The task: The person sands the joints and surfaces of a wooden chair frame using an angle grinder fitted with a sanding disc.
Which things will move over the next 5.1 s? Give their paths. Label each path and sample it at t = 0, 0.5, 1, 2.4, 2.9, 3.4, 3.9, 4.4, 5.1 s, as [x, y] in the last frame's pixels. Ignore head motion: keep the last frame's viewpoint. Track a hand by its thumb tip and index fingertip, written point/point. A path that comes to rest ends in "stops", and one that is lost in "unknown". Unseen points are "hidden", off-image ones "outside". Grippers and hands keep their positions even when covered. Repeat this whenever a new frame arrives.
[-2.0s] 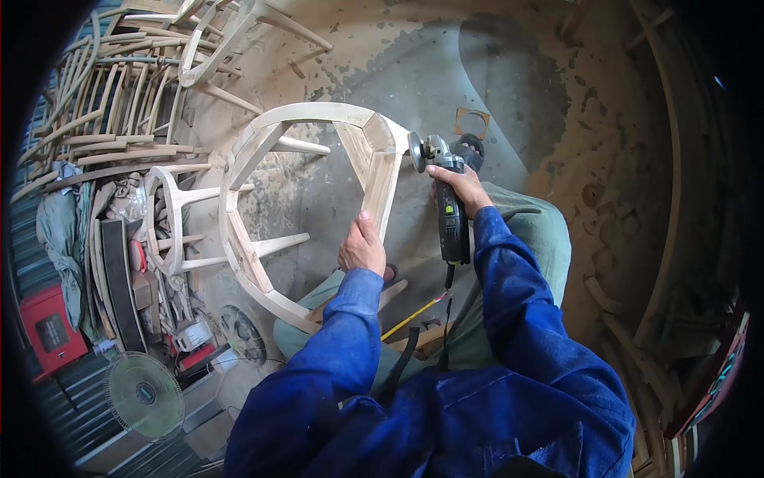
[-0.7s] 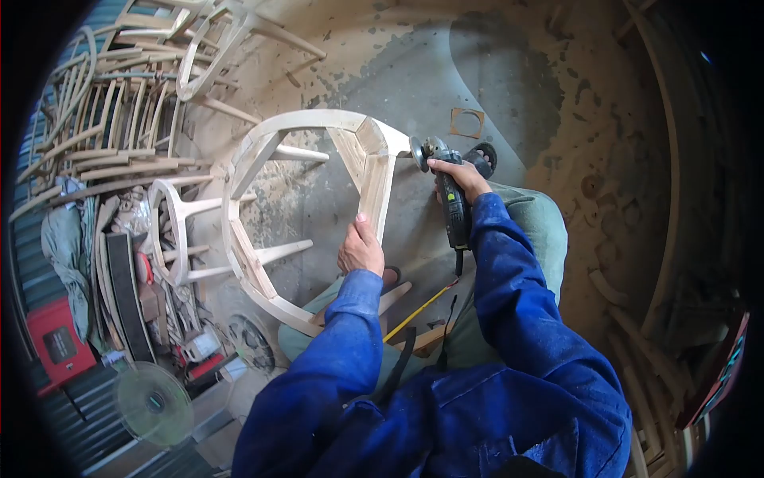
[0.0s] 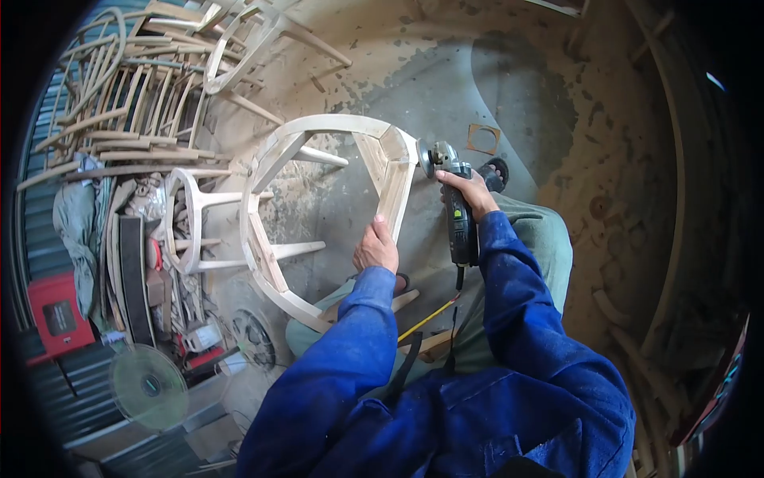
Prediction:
pale wooden chair frame: [392, 201] [390, 202] [389, 202] [392, 184] [351, 212] [259, 225] [235, 212] [232, 207] [238, 202]
black angle grinder with sanding disc: [456, 203] [449, 211] [443, 219] [440, 202] [486, 178] [393, 227] [246, 285] [247, 269] [243, 284]
left hand: [378, 216]/[377, 228] [378, 215]/[378, 227] [378, 216]/[378, 228] [409, 223]/[377, 208] [357, 276]/[328, 251] [224, 284]/[240, 269] [200, 260]/[224, 252] [215, 262]/[222, 256] [216, 265]/[221, 257]
right hand: [438, 173]/[446, 177] [431, 183]/[440, 184] [428, 192]/[435, 191] [428, 175]/[443, 170] [511, 130]/[491, 133] [366, 214]/[386, 176] [259, 304]/[237, 264] [257, 290]/[243, 249] [260, 297]/[233, 264]

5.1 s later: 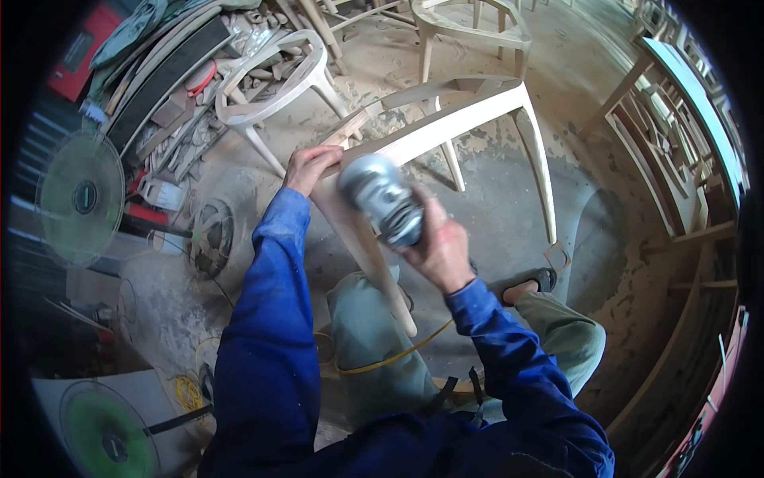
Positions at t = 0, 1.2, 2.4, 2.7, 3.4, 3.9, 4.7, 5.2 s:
pale wooden chair frame: [432, 130] [419, 133] [429, 124] [420, 131] [415, 140] [415, 144] [446, 124] [432, 136]
black angle grinder with sanding disc: [392, 212] [501, 158] [541, 145] [489, 160] [500, 151] [498, 156] [487, 167] [526, 148]
left hand: [335, 153]/[340, 151] [353, 136]/[347, 146] [360, 137]/[351, 155] [360, 137]/[355, 152] [368, 145]/[361, 159] stops
right hand: [391, 242]/[414, 184] [479, 177]/[518, 148] [518, 148]/[549, 133] [478, 186]/[509, 145] [490, 181]/[520, 141] [486, 185]/[518, 143] [484, 200]/[511, 153] [509, 170]/[541, 142]

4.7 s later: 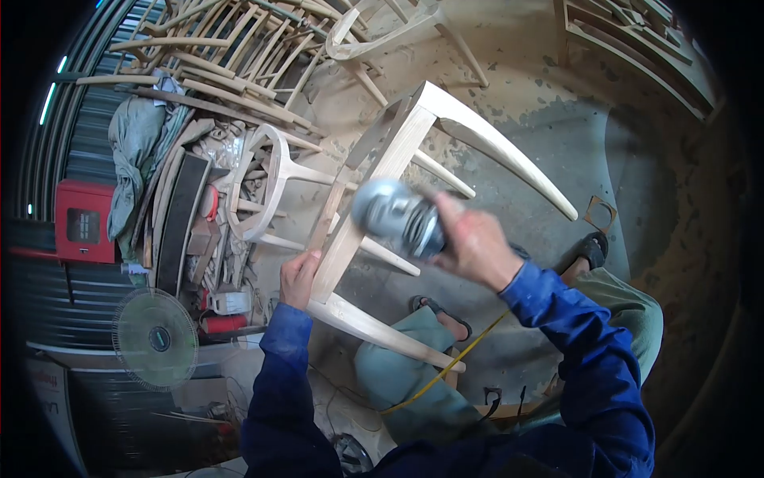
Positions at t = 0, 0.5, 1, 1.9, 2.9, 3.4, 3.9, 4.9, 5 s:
pale wooden chair frame: [380, 177] [372, 199] [377, 189] [388, 208] [384, 215] [458, 250] [533, 218] [551, 249] [551, 249]
black angle grinder with sanding disc: [408, 223] [442, 172] [501, 130] [507, 150] [586, 283] [636, 320] [656, 323] [615, 401] [620, 403]
left hand: [315, 254]/[322, 256] [317, 254]/[322, 255] [315, 250]/[320, 255] [328, 265]/[331, 267] [265, 290]/[272, 273] [420, 341]/[394, 338] [510, 335]/[484, 319] [574, 457]/[568, 410] [583, 449]/[585, 406]
right hand: [426, 255]/[425, 193] [434, 212]/[459, 150] [474, 144]/[507, 106] [474, 159]/[502, 123] [602, 232]/[583, 237] [682, 292]/[650, 279] [701, 308]/[670, 294] [667, 386]/[634, 353] [665, 391]/[631, 362]

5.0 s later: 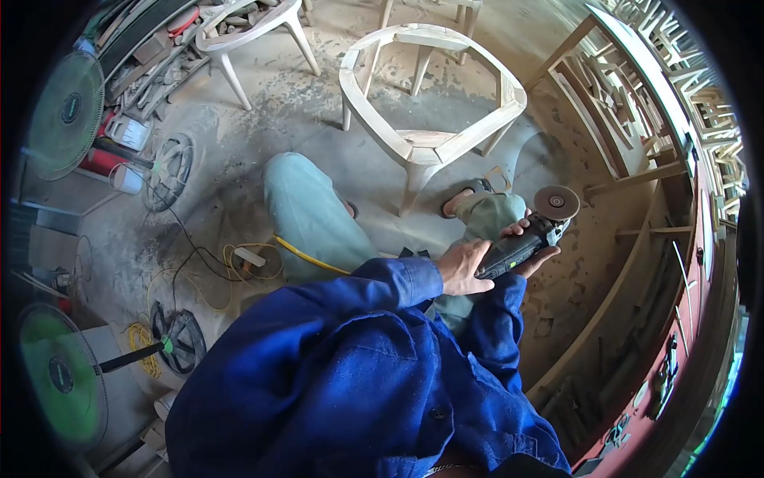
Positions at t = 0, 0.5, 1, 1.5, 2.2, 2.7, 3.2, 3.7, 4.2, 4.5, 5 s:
black angle grinder with sanding disc: [523, 245] [511, 247] [515, 251] [508, 251] [517, 256] stops
left hand: [491, 286]/[490, 244] [484, 294]/[488, 235] [362, 184]/[355, 154] [345, 186]/[336, 158] [354, 172]/[339, 133] [333, 300]/[585, 292] [287, 308]/[608, 442] [426, 176]/[428, 129] [424, 175]/[421, 133] [423, 174]/[419, 132] [413, 187]/[413, 150]
right hand: [561, 250]/[530, 214] [526, 231]/[511, 232] [533, 236]/[519, 235] [523, 233]/[512, 234] [530, 240]/[517, 243] stops

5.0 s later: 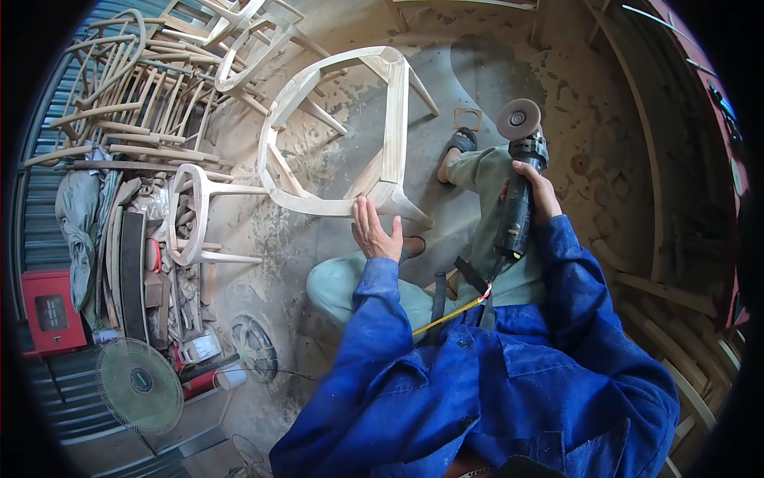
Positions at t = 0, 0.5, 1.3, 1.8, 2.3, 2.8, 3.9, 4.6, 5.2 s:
left hand: [398, 220]/[365, 198] [399, 222]/[364, 200] [356, 212]/[371, 214] [352, 203]/[362, 207] [347, 204]/[361, 211] [347, 204]/[360, 211] [352, 207]/[361, 213] outside outside

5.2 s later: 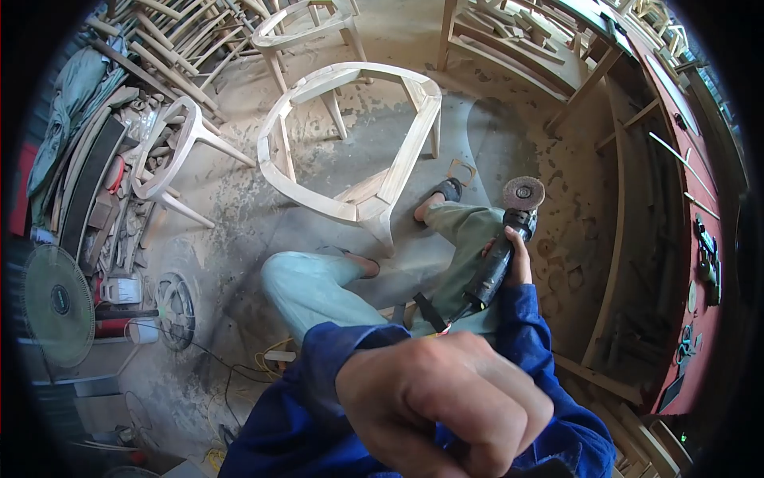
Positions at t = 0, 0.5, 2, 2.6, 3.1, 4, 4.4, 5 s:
pale wooden chair frame: [409, 153] [409, 153] [410, 155] [417, 166] [313, 121] [301, 120] [328, 115] [351, 140]
left hand: outside outside/[547, 464] [392, 218]/[379, 170] [405, 242]/[382, 194] [297, 184]/[274, 153] [289, 172]/[259, 157] [316, 180]/[281, 158] [323, 220]/[295, 183]

